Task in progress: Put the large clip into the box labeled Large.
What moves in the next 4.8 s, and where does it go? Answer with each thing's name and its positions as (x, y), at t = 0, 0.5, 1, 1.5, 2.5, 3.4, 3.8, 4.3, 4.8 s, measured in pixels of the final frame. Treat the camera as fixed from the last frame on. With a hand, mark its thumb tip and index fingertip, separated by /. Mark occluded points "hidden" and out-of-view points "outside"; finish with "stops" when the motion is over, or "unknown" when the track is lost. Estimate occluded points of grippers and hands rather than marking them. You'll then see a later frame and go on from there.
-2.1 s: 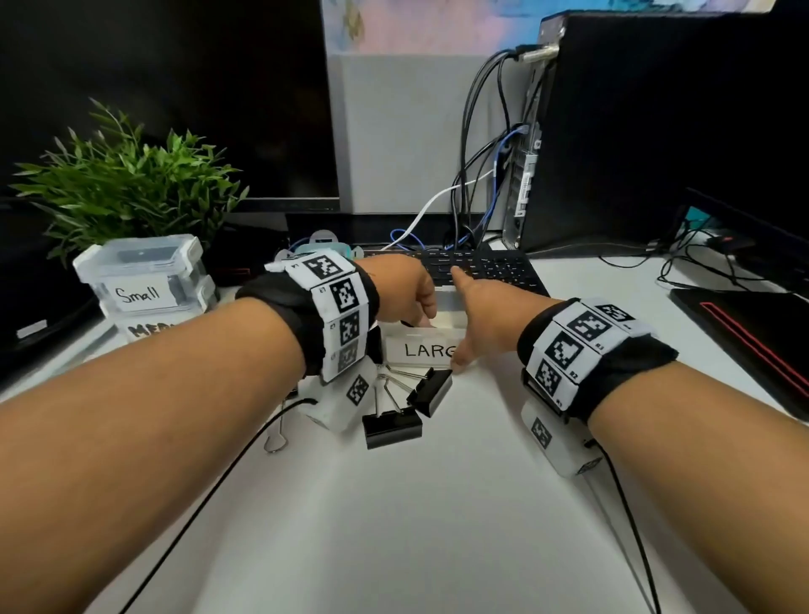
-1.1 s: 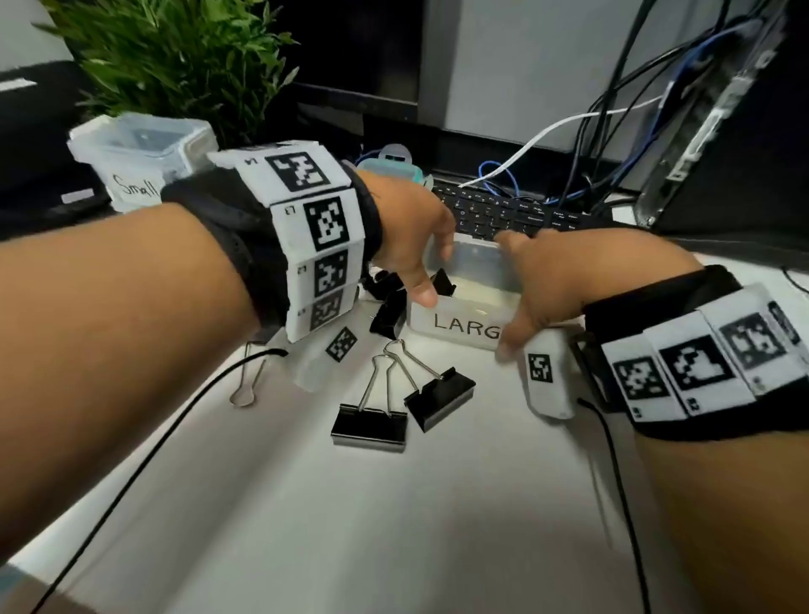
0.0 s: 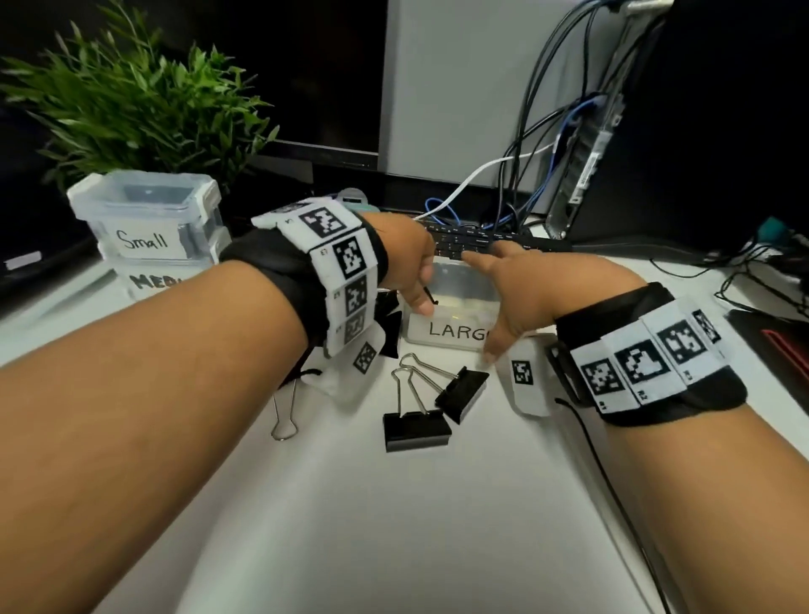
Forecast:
clear plastic box labeled LARGE: (456, 309) (453, 306) (448, 306) (465, 312) (462, 313) (456, 312) (454, 314) (453, 323) (446, 330)
large black binder clip: (461, 394) (448, 398) (469, 381) (504, 293) hidden (518, 333) stops
large black binder clip: (416, 429) (416, 429) (416, 429) (416, 429) (416, 429) (416, 429) (416, 429) (413, 437) (440, 259)
left hand: (436, 308)/(426, 278) (410, 335)/(420, 297) (422, 306)/(403, 297) (429, 317)/(443, 261) (406, 311)/(380, 302) (369, 331)/(393, 311) (393, 389)/(387, 352) (433, 457)/(432, 406) (442, 270)/(483, 262)
right hand: (488, 370)/(463, 251) (445, 422)/(475, 371) (461, 388)/(487, 362) (489, 299)/(498, 281) (484, 338)/(477, 316) (483, 346)/(482, 275) (486, 349)/(484, 279) (497, 360)/(467, 265) (493, 357)/(463, 269)

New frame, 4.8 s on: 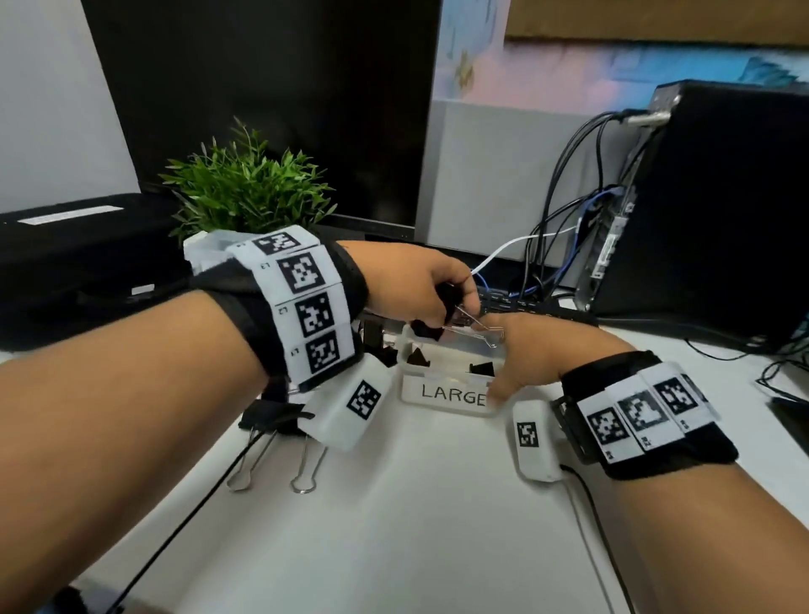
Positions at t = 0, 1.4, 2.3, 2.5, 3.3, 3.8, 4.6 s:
large black binder clip: (441, 308) (436, 358) (436, 358) (436, 358) hidden hidden hidden
large black binder clip: hidden (372, 336) (372, 322) (410, 288) (483, 335) (482, 353) (489, 361)
left hand: (441, 317)/(477, 313) (359, 343)/(358, 333) (375, 335)/(363, 325) (419, 299)/(407, 285) (457, 359)/(447, 356) (448, 374)/(422, 377) (348, 424)/(373, 395)
right hand: (490, 404)/(474, 324) (482, 396)/(472, 317) (480, 397)/(471, 318) (464, 392)/(479, 330) (472, 364)/(463, 313) (486, 360)/(470, 350) (498, 358)/(481, 359)

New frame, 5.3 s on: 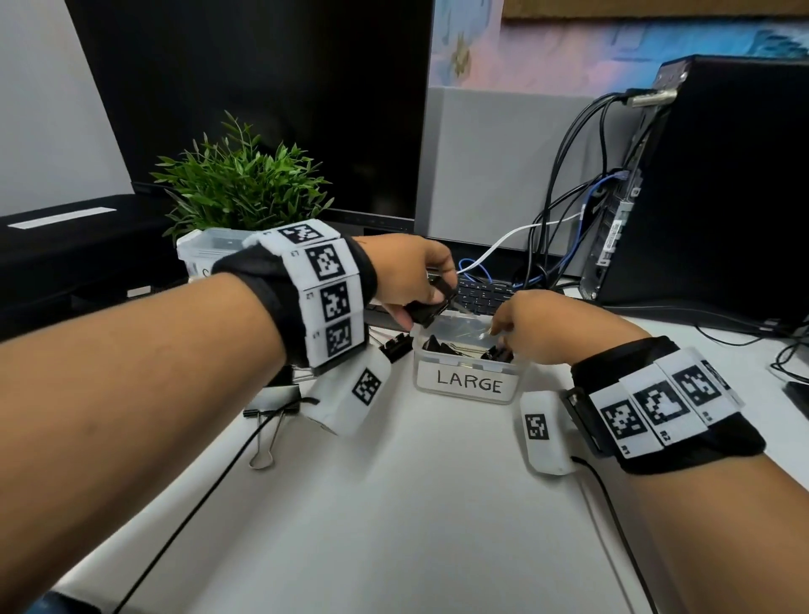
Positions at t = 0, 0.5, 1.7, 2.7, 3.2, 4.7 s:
large black binder clip: (427, 305) (449, 343) (425, 337) (425, 337) (425, 337) hidden
large black binder clip: hidden hidden (307, 348) (318, 369) (471, 333) (455, 332)
left hand: (444, 292)/(454, 284) (450, 312)/(444, 311) (353, 340)/(363, 332) (358, 364)/(360, 359) (431, 277)/(427, 284) (445, 342)/(436, 317)
right hand: (508, 335)/(489, 334) (489, 340)/(476, 327) (459, 366)/(468, 325) (460, 365)/(479, 333) (469, 292)/(453, 296) (477, 335)/(460, 316)

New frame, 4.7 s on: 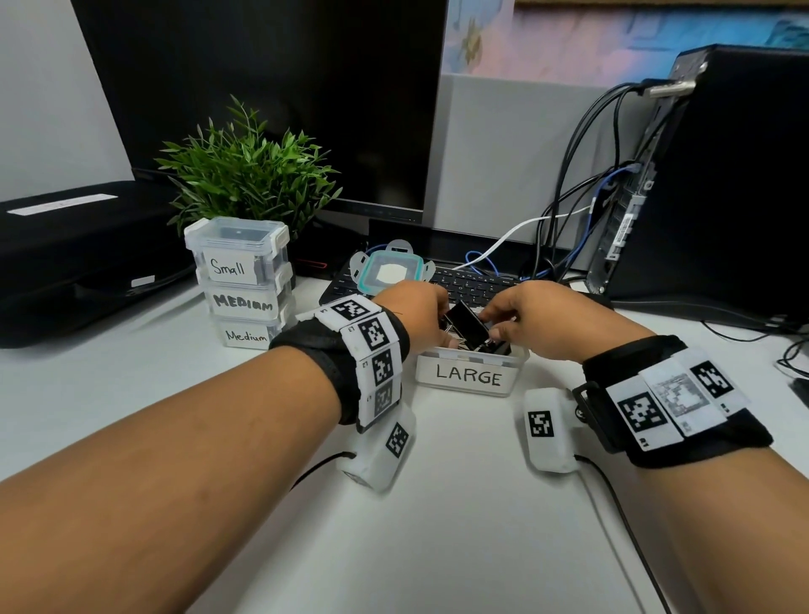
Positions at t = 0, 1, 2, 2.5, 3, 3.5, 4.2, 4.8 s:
large black binder clip: (466, 325) (478, 333) (485, 337) (486, 336) (480, 337) hidden hidden hidden
large black binder clip: (399, 341) (399, 341) (387, 356) (380, 355) (434, 280) (455, 339) (455, 340) (438, 340)
left hand: (456, 336)/(447, 310) (401, 307)/(416, 308) (402, 356)/(411, 330) (398, 365)/(399, 339) (443, 268)/(461, 264) (458, 326)/(465, 316) (458, 317)/(462, 320) (446, 327)/(445, 313)
right hand: (489, 329)/(472, 310) (479, 347)/(455, 313) (495, 355)/(466, 326) (495, 353)/(466, 325) (491, 339)/(484, 311) (486, 353)/(477, 335) (482, 353)/(466, 331) (486, 351)/(465, 318)

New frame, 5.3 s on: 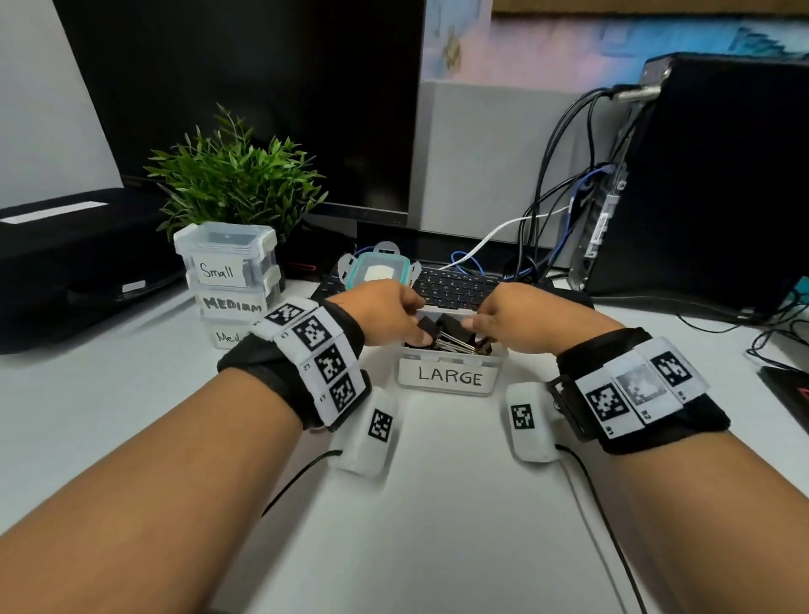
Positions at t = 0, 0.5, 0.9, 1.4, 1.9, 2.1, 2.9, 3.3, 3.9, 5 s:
large black binder clip: hidden hidden (301, 378) (327, 386) (345, 325) (420, 322) (465, 307) (482, 291) (473, 308) (464, 311)
left hand: (429, 338)/(426, 301) (389, 327)/(414, 293) (330, 397)/(331, 360) (324, 383)/(342, 375) (373, 317)/(384, 310) (439, 303)/(444, 293) (450, 328)/(462, 297) (453, 317)/(460, 310) (448, 313)/(467, 300) (468, 341)/(462, 288)
right hand: (463, 320)/(480, 340) (462, 342)/(463, 344) (460, 340)/(464, 341) (468, 340)/(460, 332) (501, 322)/(479, 320) (500, 315)/(468, 304) (481, 309)/(488, 308) (492, 291)/(480, 250) (465, 290)/(491, 299) (476, 319)/(495, 314)

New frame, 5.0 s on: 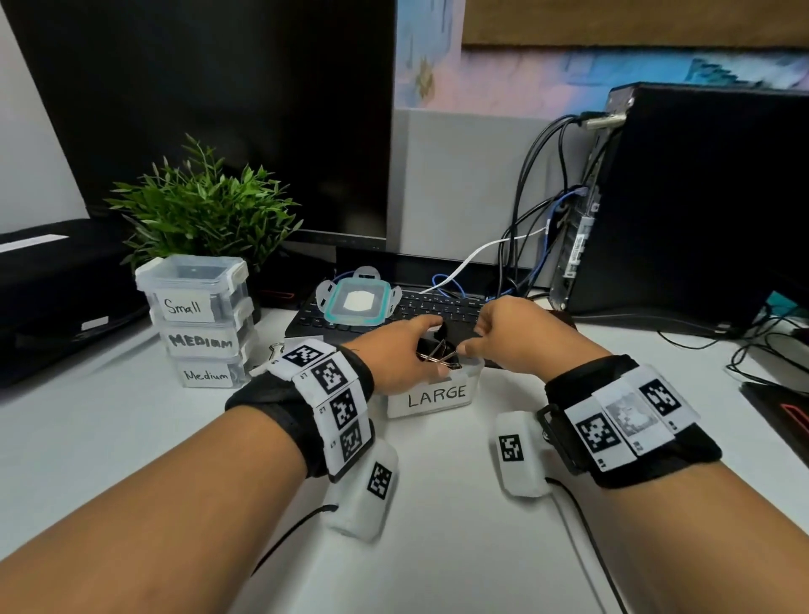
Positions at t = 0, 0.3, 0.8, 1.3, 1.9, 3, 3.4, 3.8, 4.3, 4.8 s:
large black binder clip: (445, 339) (459, 337) (445, 349) (450, 350) (425, 353) (453, 354) (455, 354) hidden hidden hidden
large black binder clip: (272, 365) (272, 365) (272, 365) (272, 365) (272, 365) (306, 383) (331, 334) (427, 353) (421, 361) (409, 371)
left hand: (450, 370)/(442, 314) (451, 374)/(442, 314) (446, 377)/(439, 317) (443, 364)/(431, 323) (323, 317)/(336, 305) (319, 359)/(310, 354) (348, 293)/(331, 295) (437, 314)/(417, 314) (445, 329)/(414, 320) (425, 335)/(401, 306)
right hand: (457, 346)/(477, 341) (454, 353)/(448, 317) (456, 353)/(423, 332) (456, 356)/(433, 331) (436, 358)/(408, 330) (448, 367)/(425, 355) (450, 369)/(429, 356) (458, 361)/(441, 333) (444, 363)/(440, 344) (426, 365)/(438, 351)

